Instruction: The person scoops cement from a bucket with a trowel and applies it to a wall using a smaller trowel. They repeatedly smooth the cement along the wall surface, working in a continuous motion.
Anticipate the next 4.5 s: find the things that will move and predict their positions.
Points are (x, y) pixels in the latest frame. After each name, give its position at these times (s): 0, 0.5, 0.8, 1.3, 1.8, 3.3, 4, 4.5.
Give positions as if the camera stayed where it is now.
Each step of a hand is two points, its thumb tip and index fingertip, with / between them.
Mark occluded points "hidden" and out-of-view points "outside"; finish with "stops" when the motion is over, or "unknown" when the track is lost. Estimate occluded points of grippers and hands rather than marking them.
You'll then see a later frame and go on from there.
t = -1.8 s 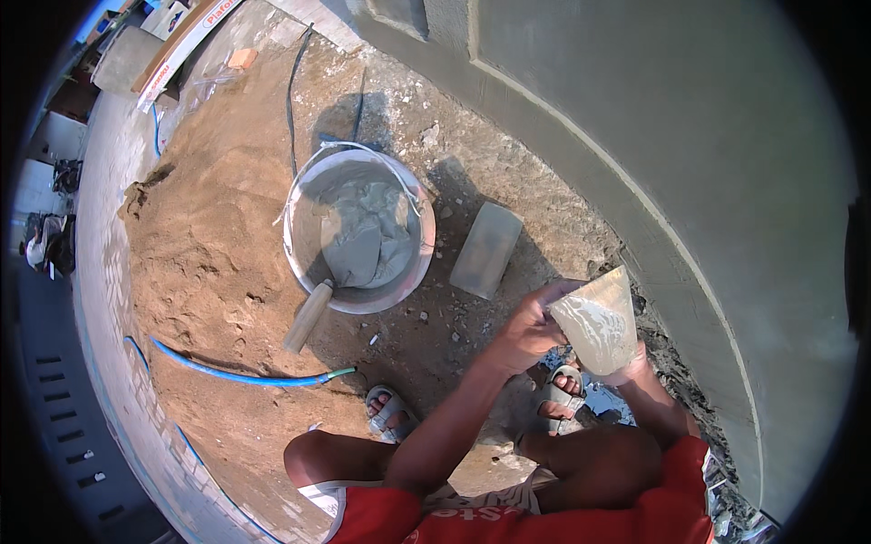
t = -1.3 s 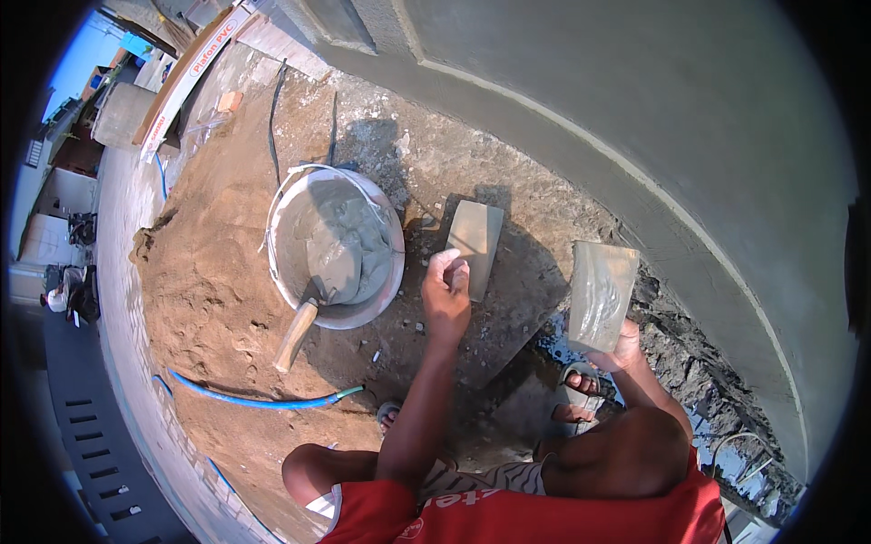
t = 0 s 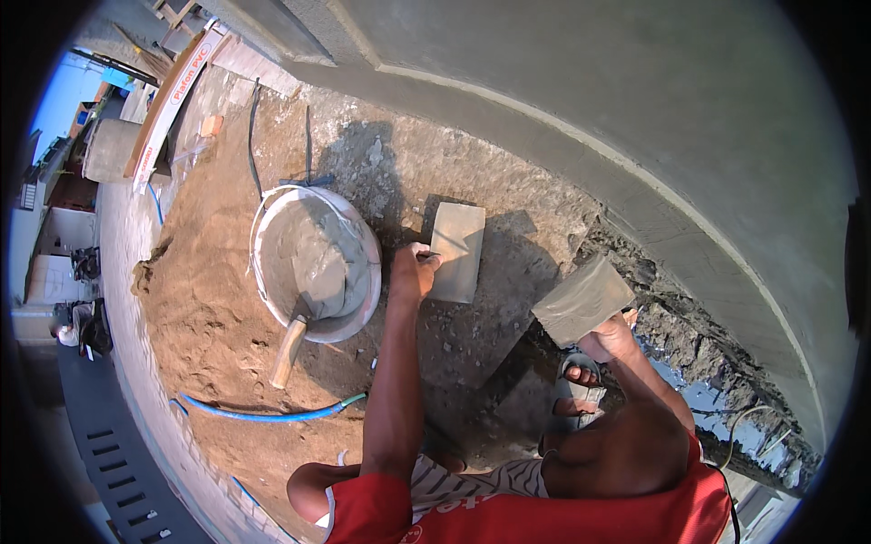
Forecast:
small steel finishing trowel: (582, 301) (592, 305) (590, 301) (597, 279) (594, 257) (602, 278) (605, 256) (626, 277)
large rectangular plastering float: (455, 253) (479, 258) (506, 289) (499, 277) (525, 275) (492, 275) (547, 288) (521, 271)
left hand: (439, 256)/(429, 250) (465, 269)/(462, 266) (485, 297)/(502, 276) (447, 277)/(487, 260) (480, 294)/(511, 268) (436, 291)/(483, 263) (513, 292)/(548, 259) (474, 284)/(506, 258)
right hand: (584, 316)/(576, 291) (602, 311)/(585, 291) (606, 297)/(592, 283) (625, 293)/(613, 267) (603, 269)/(618, 204) (617, 282)/(614, 241) (613, 267)/(635, 212) (642, 298)/(641, 261)

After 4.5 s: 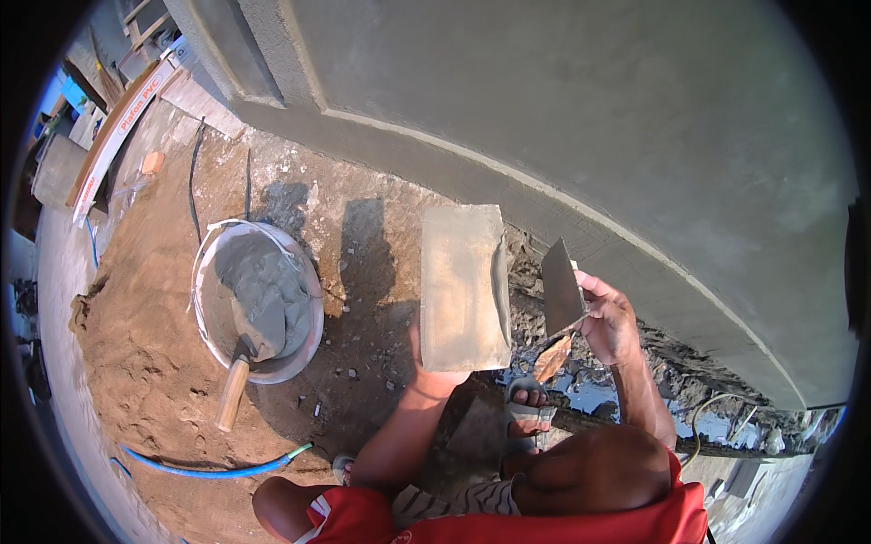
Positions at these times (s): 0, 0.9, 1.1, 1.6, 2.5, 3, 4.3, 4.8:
small steel finishing trowel: (562, 288) (561, 312) (544, 310) (555, 304) (549, 300) (532, 292) (364, 92) (366, 103)
large rectangular plastering float: (464, 287) (456, 257) (476, 277) (515, 288) (444, 269) (491, 283) (465, 252) (463, 248)
left hand: (419, 308)/(447, 281) (423, 288)/(436, 248) (443, 301)/(444, 252) (482, 311)/(483, 265) (414, 286)/(428, 254) (465, 308)/(467, 261) (455, 265)/(448, 233) (454, 265)/(449, 231)
right hand: (581, 305)/(574, 272) (576, 323)/(555, 302) (565, 317)/(542, 301) (560, 314)/(532, 297) (558, 317)/(533, 300) (541, 306)/(524, 290) (364, 90)/(360, 72) (369, 101)/(357, 83)

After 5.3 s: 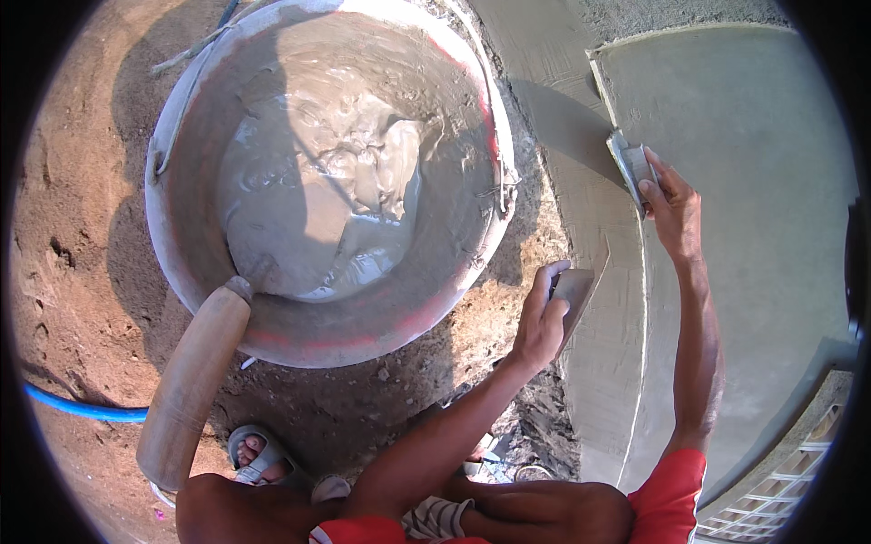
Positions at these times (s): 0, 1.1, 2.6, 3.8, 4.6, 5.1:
small steel finishing trowel: (630, 169) (629, 168) (641, 100) (652, 133) (627, 138) (639, 179)
large rectangular plastering float: (580, 295) (587, 290) (574, 287) (570, 281) (574, 280) (564, 281)
left hand: (559, 303)/(564, 265) (567, 298)/(572, 258) (558, 289)/(564, 249) (553, 285)/(557, 247) (555, 285)/(560, 243) (548, 285)/(552, 247)
right hand: (646, 177)/(649, 148) (647, 179)/(648, 153) (667, 124)/(664, 101) (667, 139)/(658, 124) (643, 144)/(641, 118) (651, 200)/(661, 173)

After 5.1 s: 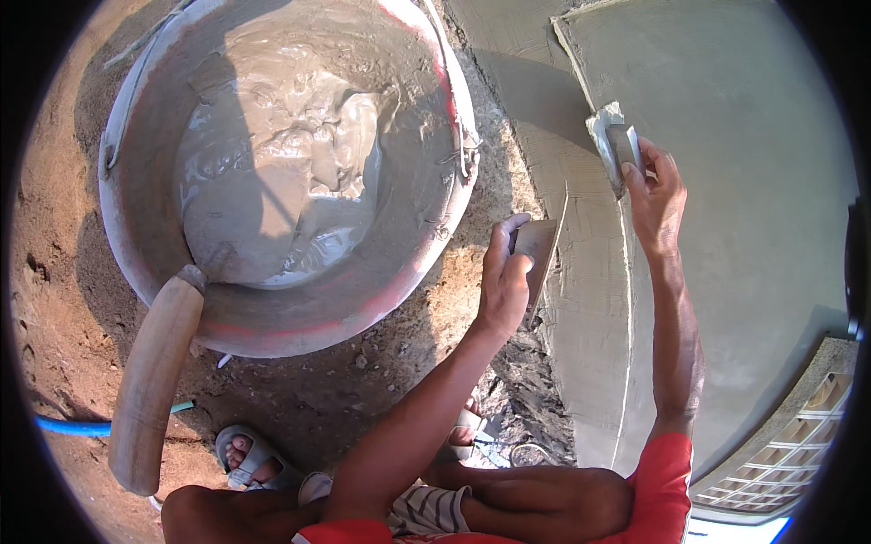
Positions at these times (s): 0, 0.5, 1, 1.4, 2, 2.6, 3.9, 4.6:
small steel finishing trowel: (615, 147) (577, 90) (604, 97) (590, 103) (604, 71) (611, 148) (598, 171) (614, 154)
large rectangular plastering float: (542, 254) (548, 252) (553, 242) (555, 238) (547, 230) (553, 235) (542, 233) (535, 234)
left hand: (526, 258)/(528, 220) (530, 258)/(534, 217) (532, 253)/(538, 212) (532, 249)/(538, 204) (524, 244)/(529, 200) (529, 245)/(535, 201) (523, 243)/(524, 200) (515, 243)/(520, 202)
right hand: (629, 168)/(638, 141) (581, 124)/(586, 98) (618, 108)/(621, 83) (609, 117)/(610, 91) (619, 79)/(619, 53) (628, 163)/(627, 134) (629, 174)/(605, 160) (625, 183)/(633, 159)

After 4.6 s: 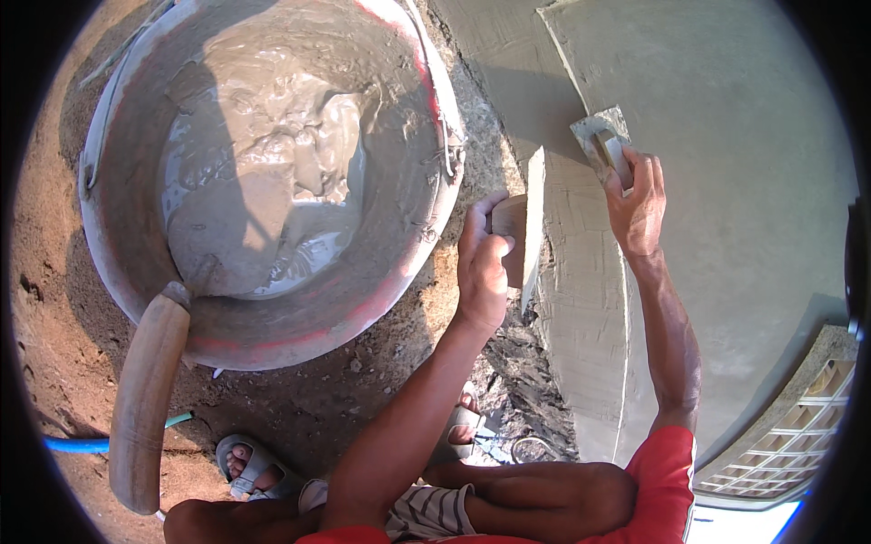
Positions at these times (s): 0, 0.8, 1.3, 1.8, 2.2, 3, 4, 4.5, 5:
small steel finishing trowel: (604, 144) (612, 122) (608, 175) (632, 155) (568, 57) (619, 203) (543, 111) (534, 65) (514, 63)
large rectangular plastering float: (525, 228) (530, 222) (535, 224) (528, 232) (518, 220) (511, 225) (520, 222) (511, 217) (516, 214)
left hand: (505, 239)/(509, 197) (504, 234)/(508, 188) (512, 236)/(513, 189) (504, 242)/(510, 200) (496, 234)/(496, 188) (489, 237)/(496, 193) (492, 234)/(498, 189) (485, 233)/(485, 181) (490, 232)/(492, 179)
right hand: (616, 173)/(624, 149) (627, 130)/(629, 101) (625, 194)/(626, 165) (645, 168)/(647, 138) (585, 66)/(582, 38) (634, 227)/(639, 198) (550, 143)/(550, 128) (539, 101)/(541, 85) (521, 91)/(523, 75)

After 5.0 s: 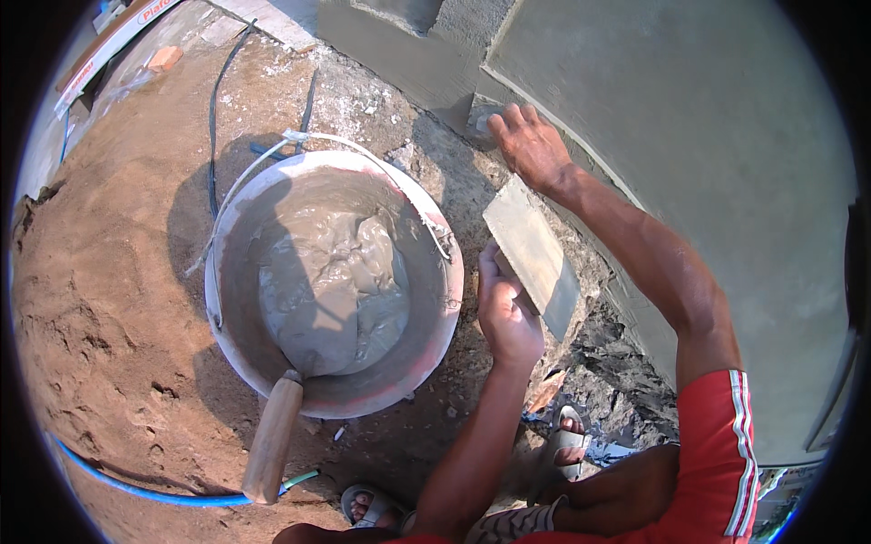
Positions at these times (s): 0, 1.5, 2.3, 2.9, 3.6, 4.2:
small steel finishing trowel: (489, 118) (670, 244) (503, 105) (527, 79) (617, 185) (653, 239)
large rectangular plastering float: (531, 256) (553, 265) (532, 260) (526, 259) (541, 261) (542, 267)
left hand: (510, 280)/(503, 234) (532, 284)/(527, 240) (513, 283)/(508, 237) (506, 280)/(501, 235) (522, 283)/(517, 236) (523, 286)/(519, 245)
right hand: (507, 139)/(502, 125) (685, 249)/(679, 220) (527, 129)/(510, 109) (545, 77)/(536, 54) (638, 195)/(628, 165) (668, 261)/(670, 236)

